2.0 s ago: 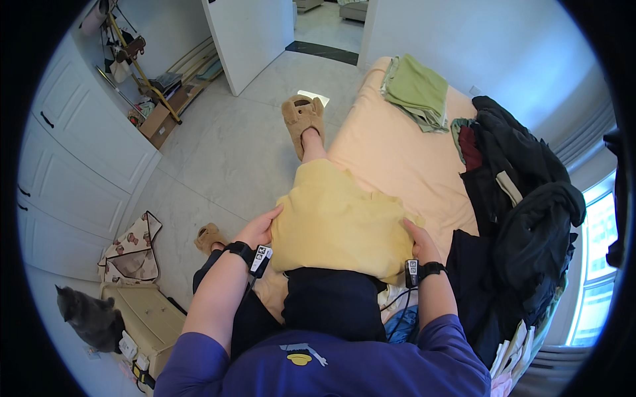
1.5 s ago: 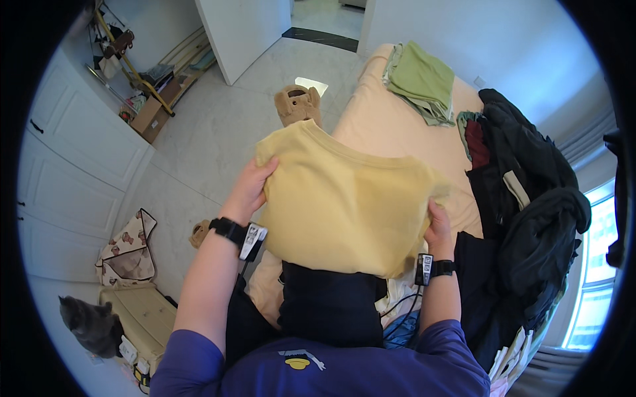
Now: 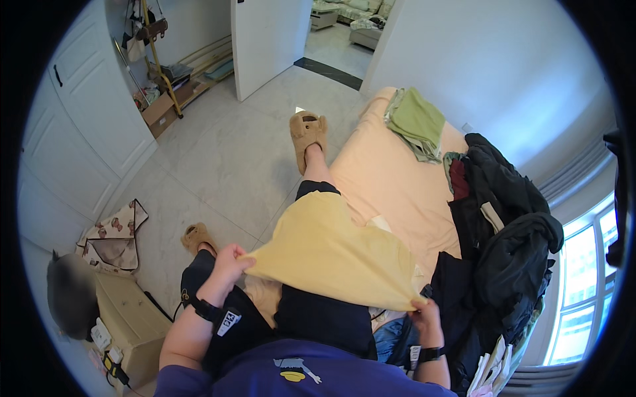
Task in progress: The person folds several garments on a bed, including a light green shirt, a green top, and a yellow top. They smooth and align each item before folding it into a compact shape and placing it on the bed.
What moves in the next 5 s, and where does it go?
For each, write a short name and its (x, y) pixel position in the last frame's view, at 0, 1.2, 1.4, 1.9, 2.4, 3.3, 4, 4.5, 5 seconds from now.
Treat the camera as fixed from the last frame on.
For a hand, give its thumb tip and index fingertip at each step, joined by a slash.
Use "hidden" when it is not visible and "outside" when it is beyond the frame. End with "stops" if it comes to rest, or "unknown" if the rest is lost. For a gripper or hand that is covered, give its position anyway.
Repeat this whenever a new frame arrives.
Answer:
yellow top: (333, 253) (357, 227) (344, 263) (334, 273) (332, 270) (292, 269) (299, 270) (329, 252) (343, 204)
left hand: (255, 261)/(246, 256) (269, 242)/(272, 208) (276, 308)/(267, 276) (271, 310)/(279, 274) (274, 300)/(284, 280) (276, 291)/(286, 290) (267, 298)/(274, 286) (246, 216)/(275, 224) (280, 249)/(299, 252)
right hand: (412, 301)/(415, 295) (479, 243)/(467, 234) (438, 289)/(430, 286) (423, 288)/(411, 287) (450, 264)/(436, 261) (298, 325)/(287, 292) (355, 293)/(360, 287) (446, 246)/(461, 250) (440, 257)/(454, 259)

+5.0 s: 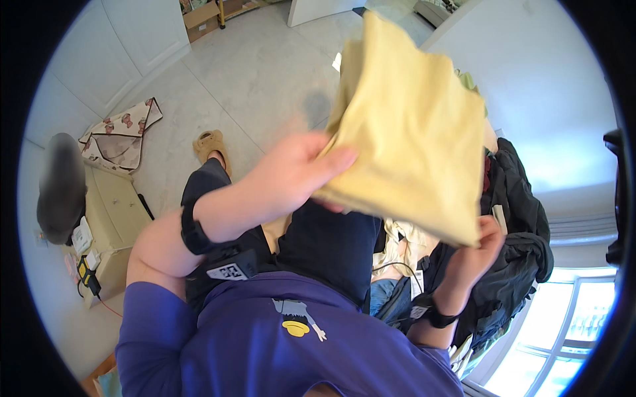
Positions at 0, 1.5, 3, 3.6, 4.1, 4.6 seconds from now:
yellow top: (409, 137) (340, 207) (337, 209) (347, 202) (348, 204) (455, 208)
left hand: (354, 151)/(360, 165) (304, 232)/(306, 233) (319, 153)/(320, 153) (322, 157)/(308, 146) (314, 238)/(317, 219) (443, 167)/(436, 176)
right hand: (466, 226)/(478, 234) (381, 264)/(385, 264) (399, 252)/(391, 238) (398, 191)/(384, 188) (387, 253)/(383, 241) (501, 239)/(493, 238)

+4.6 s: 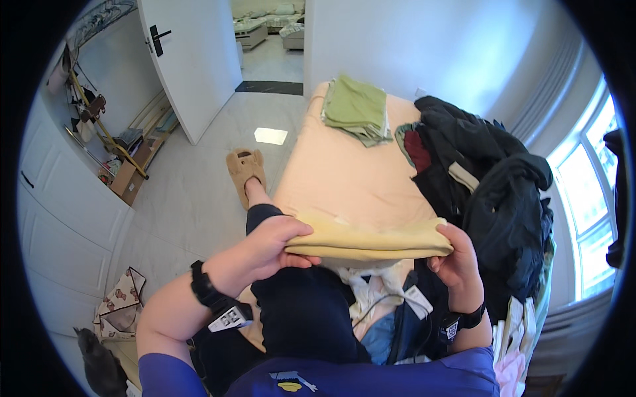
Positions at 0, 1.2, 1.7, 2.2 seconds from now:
yellow top: (366, 239) (356, 111) stops
left hand: (308, 227)/(317, 233) (237, 207)/(240, 210) (228, 256)/(233, 261) (207, 293)/(215, 299)
right hand: (443, 226)/(432, 232) (412, 237)/(409, 236) (475, 297)/(478, 293) (500, 340)/(505, 341)

